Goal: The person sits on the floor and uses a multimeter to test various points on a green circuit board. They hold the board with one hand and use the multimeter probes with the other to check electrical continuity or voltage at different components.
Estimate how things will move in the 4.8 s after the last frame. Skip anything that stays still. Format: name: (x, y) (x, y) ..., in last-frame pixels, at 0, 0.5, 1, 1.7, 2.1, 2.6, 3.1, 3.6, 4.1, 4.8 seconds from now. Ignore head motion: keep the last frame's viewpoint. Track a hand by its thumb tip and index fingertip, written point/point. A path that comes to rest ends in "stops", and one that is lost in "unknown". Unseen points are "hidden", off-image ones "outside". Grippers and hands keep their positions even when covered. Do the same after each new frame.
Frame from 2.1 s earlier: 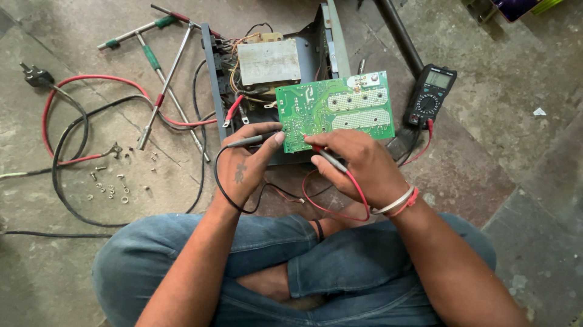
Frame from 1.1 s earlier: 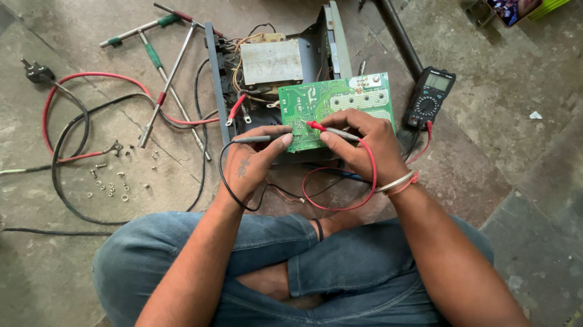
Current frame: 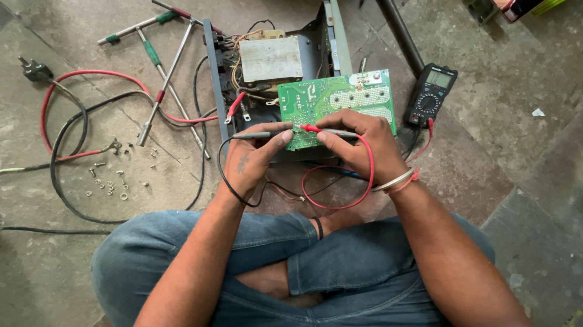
left hand: (289, 137)/(291, 127) (290, 134)/(290, 125) (291, 135)/(291, 125) (289, 133)/(290, 124) (284, 130)/(286, 122) (281, 126)/(284, 122) stops

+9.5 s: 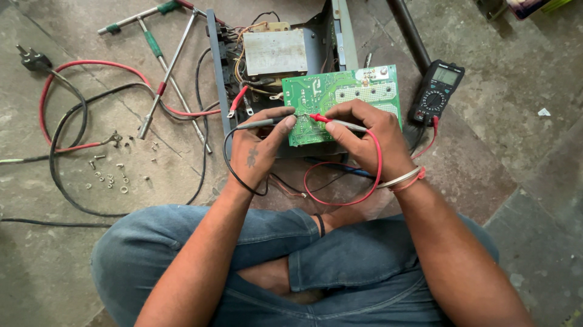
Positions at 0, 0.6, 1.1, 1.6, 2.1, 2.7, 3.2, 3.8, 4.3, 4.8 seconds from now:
gray multimeter probe with black lead: (262, 123) (262, 120) (257, 119) (250, 115) (247, 114) (250, 114) (249, 115) stops
left hand: (292, 121)/(292, 111) (290, 118)/(290, 107) (286, 116)/(288, 106) (277, 108)/(281, 98) (272, 105)/(277, 100) (275, 106)/(279, 97) (274, 106)/(280, 97) stops

